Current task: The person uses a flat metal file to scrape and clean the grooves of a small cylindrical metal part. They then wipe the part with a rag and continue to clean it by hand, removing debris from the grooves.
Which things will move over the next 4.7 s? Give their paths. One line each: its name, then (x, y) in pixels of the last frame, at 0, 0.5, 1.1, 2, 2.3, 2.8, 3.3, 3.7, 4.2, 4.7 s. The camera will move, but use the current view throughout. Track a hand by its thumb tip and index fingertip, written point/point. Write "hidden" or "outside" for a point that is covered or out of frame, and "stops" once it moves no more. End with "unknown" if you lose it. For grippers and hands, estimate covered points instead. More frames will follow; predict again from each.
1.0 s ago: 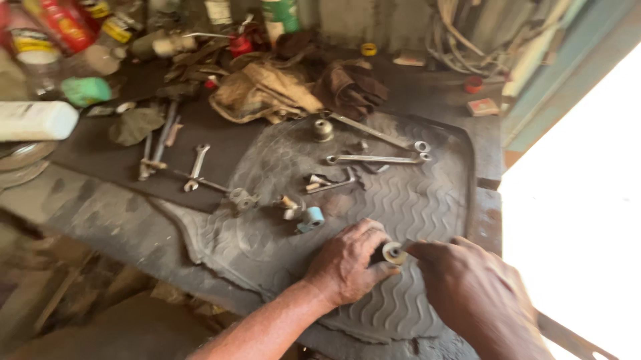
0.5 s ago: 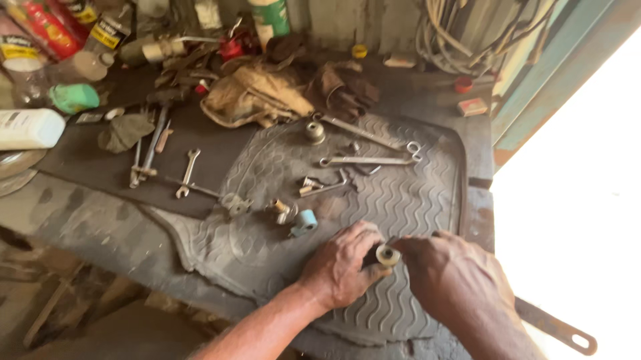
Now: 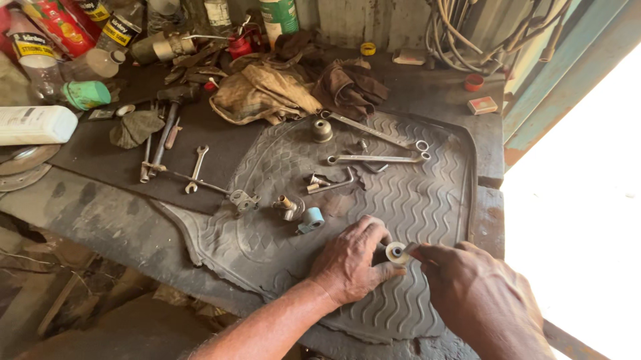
small grooved cylindrical metal part: (395, 253) (393, 253) (392, 252) (393, 252) (394, 252) (393, 252) (392, 252) (375, 238) (383, 250) (382, 251)
long rusty flat metal file: (551, 332) (548, 323) (553, 335) (544, 315) (543, 313) (541, 309) (436, 251) (436, 267) (470, 234) (436, 274)
left hand: (404, 269)/(385, 241) (399, 270)/(387, 242) (404, 274)/(382, 237) (397, 268)/(390, 240) (397, 267)/(389, 241) (395, 266)/(388, 240) (393, 274)/(390, 235) (391, 264)/(387, 233) (385, 268)/(389, 224) (384, 268)/(384, 244)
right hand: (427, 264)/(418, 254) (423, 259)/(411, 247) (429, 270)/(419, 258) (423, 261)/(413, 250) (422, 262)/(412, 251) (424, 256)/(410, 244) (443, 260)/(443, 245) (439, 273)/(443, 268) (466, 244)/(468, 223) (440, 280)/(443, 274)

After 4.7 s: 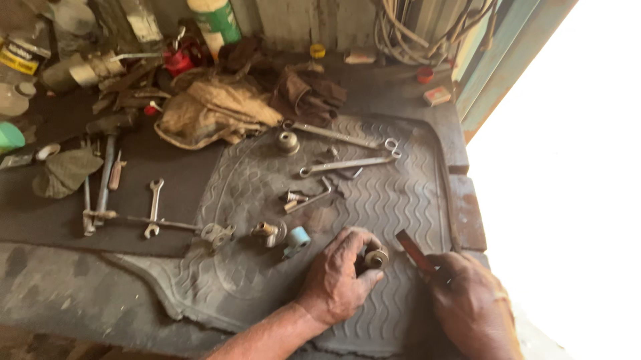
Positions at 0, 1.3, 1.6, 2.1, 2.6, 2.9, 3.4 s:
small grooved cylindrical metal part: (374, 258) (399, 247) stops
long rusty flat metal file: (427, 267) (423, 241) (415, 244) (418, 241) (419, 247) (413, 235) (417, 239)
left hand: (379, 274)/(374, 250) (406, 256)/(402, 241) (404, 256)/(399, 239) (408, 260)/(403, 241) stops
right hand: (432, 272)/(432, 266) (422, 239)/(416, 221) (418, 247)/(411, 225) (418, 240)/(418, 224) (419, 250)/(418, 222) (413, 236)/(411, 218) (417, 238)/(414, 214)

